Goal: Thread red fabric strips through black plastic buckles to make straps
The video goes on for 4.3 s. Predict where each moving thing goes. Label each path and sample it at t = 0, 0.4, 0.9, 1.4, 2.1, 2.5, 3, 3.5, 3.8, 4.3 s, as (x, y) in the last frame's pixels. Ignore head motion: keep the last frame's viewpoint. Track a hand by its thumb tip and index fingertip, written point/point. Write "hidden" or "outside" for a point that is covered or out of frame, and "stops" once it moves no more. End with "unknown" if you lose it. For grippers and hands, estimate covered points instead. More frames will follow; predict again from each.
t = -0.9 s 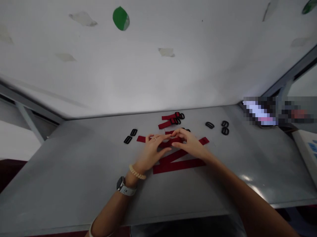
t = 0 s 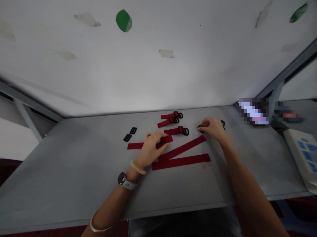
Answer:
red fabric strip: (149, 143) (148, 144) (149, 145) (149, 144) (162, 140) (165, 140) stops
black plastic slider buckle: hidden hidden hidden hidden (153, 141) (159, 139) (161, 139) (164, 142) (164, 142) (165, 140)
black plastic loop buckle: (201, 128) (181, 132) (174, 139) (166, 135) (174, 134) (173, 136) (174, 144) (171, 145) (171, 146) hidden
left hand: (169, 143)/(169, 137) (169, 142)/(168, 136) (172, 144)/(170, 138) (167, 140)/(167, 134) (160, 145)/(160, 136) (165, 145)/(164, 135) (168, 145)/(167, 133) (173, 150)/(168, 139) (173, 150)/(169, 138) (172, 148)/(170, 136)
right hand: (196, 128)/(201, 127) (181, 128)/(182, 129) (171, 135)/(174, 135) (170, 138)/(166, 133) (176, 134)/(177, 132) (174, 138)/(174, 135) (174, 137)/(174, 133) (169, 142)/(173, 139) (169, 141)/(175, 137) (167, 144)/(169, 136)

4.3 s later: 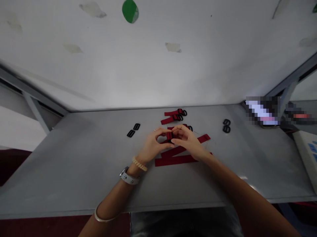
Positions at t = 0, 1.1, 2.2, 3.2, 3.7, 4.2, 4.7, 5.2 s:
red fabric strip: (169, 137) (172, 140) (168, 141) (171, 141) (172, 143) (171, 140) (173, 139) (176, 138)
black plastic slider buckle: (169, 136) (174, 140) (172, 140) hidden hidden hidden hidden (176, 137)
left hand: (176, 145)/(173, 133) (178, 146)/(175, 138) (174, 145)/(172, 137) (172, 143)/(175, 137) (174, 144)/(176, 139) (170, 140)/(172, 138) (173, 143)/(175, 144) (171, 140)/(173, 143)
right hand: (171, 140)/(172, 133) (181, 130)/(179, 126) (175, 136)/(178, 143) (173, 139)/(176, 144) (175, 140)/(171, 140) (171, 139)/(172, 138) (175, 139)/(171, 140) (171, 140)/(172, 136)

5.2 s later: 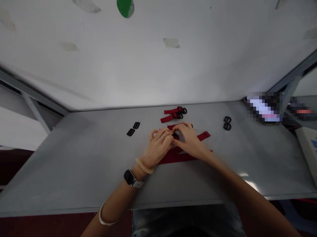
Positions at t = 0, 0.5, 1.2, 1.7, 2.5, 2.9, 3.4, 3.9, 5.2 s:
red fabric strip: (175, 136) (168, 137) (172, 139) (167, 136) (172, 134) (171, 134) (171, 140) (173, 131) (173, 131)
black plastic slider buckle: (175, 136) (173, 137) (173, 137) (168, 134) (172, 133) (173, 133) (175, 138) hidden (183, 125)
black plastic loop buckle: hidden hidden hidden (180, 132) (180, 132) (179, 133) (181, 139) hidden (189, 126)
red fabric strip: (181, 147) (181, 147) (181, 147) (181, 147) (181, 147) (181, 147) (181, 147) (182, 148) (188, 139)
black plastic slider buckle: (130, 132) (130, 132) (130, 132) (130, 132) (130, 132) (130, 132) (130, 132) (132, 132) (150, 133)
left hand: (170, 138)/(172, 142) (177, 142)/(172, 133) (176, 143)/(173, 137) (173, 137)/(166, 133) (170, 132)/(170, 138) (167, 132)/(164, 137) (168, 137)/(165, 142) (133, 127)/(132, 124) (151, 137)/(149, 131)
right hand: (170, 138)/(171, 134) (172, 139)/(174, 133) (170, 141)/(175, 141) (175, 137)/(174, 129) (172, 138)/(171, 131) (170, 139)/(171, 130) (175, 142)/(175, 138) (177, 144)/(177, 138) (177, 135)/(177, 139)

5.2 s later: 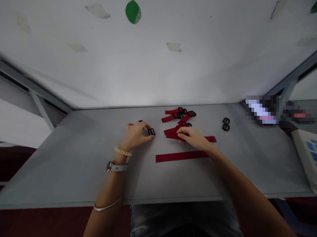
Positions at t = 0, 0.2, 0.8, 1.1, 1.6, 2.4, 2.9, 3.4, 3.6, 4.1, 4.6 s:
red fabric strip: (188, 136) (188, 137) (187, 137) (184, 137) (179, 135) (174, 133) (174, 140) (176, 134) (173, 134) (170, 136) (163, 135)
black plastic slider buckle: (152, 132) (163, 130) (172, 136) (172, 137) (171, 135) hidden hidden (169, 134) (164, 134) (157, 135) (150, 136)
left hand: (152, 136)/(150, 130) (163, 135)/(164, 126) (172, 139)/(172, 132) (172, 140)/(172, 131) (171, 139)/(170, 132) (173, 145)/(174, 137) (178, 146)/(177, 140) (167, 139)/(167, 132) (162, 137)/(162, 131) (173, 142)/(173, 131) (175, 139)/(174, 133)
right hand: (178, 134)/(178, 138) (177, 133)/(176, 136) (173, 133)/(175, 132) (173, 136)/(172, 130) (176, 130)/(176, 133) (170, 136)/(169, 130) (181, 133)/(173, 117) (179, 135)/(177, 130) (181, 135)/(180, 133) (181, 137)/(179, 134) (203, 124)/(205, 120)

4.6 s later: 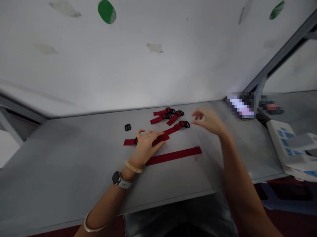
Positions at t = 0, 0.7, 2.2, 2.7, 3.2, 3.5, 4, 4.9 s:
red fabric strip: (147, 140) (145, 141) (155, 141) (160, 138) (160, 139) (159, 140) (160, 136) (157, 139)
black plastic slider buckle: (136, 141) (136, 141) (143, 140) (154, 135) (159, 137) (159, 139) (158, 137) (160, 137)
black plastic loop buckle: (208, 124) (205, 124) (166, 133) (164, 142) (165, 143) (163, 144) hidden hidden
left hand: (164, 140)/(164, 135) (162, 138)/(163, 132) (148, 145)/(147, 138) (157, 140)/(157, 131) (163, 144)/(160, 134) (163, 146)/(161, 136) (162, 141)/(159, 133) (162, 142)/(160, 134)
right hand: (191, 123)/(192, 119) (202, 127)/(203, 124) (167, 129)/(169, 129) (163, 136)/(165, 133) (162, 137)/(164, 134) (162, 134)/(165, 133) (159, 140)/(158, 133) (164, 134)/(166, 130)

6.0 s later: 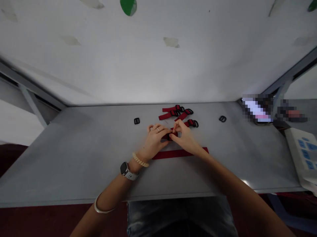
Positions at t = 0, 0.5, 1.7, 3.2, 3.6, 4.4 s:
black plastic slider buckle: (170, 135) (171, 135) hidden (180, 133) hidden hidden
red fabric strip: (180, 153) (180, 153) (180, 153) (180, 153) (180, 154) (184, 133)
black plastic slider buckle: (137, 120) (137, 120) (137, 120) (137, 120) (137, 120) (160, 126)
left hand: (169, 139)/(172, 133) (172, 140)/(171, 131) (171, 136)/(167, 131) (162, 125)/(161, 132) (136, 123)/(136, 117) (160, 127)/(160, 122)
right hand: (171, 135)/(176, 130) (172, 133)/(178, 128) (169, 131)/(170, 135) (176, 139)/(178, 133) (168, 155)/(167, 145) (172, 127)/(172, 129)

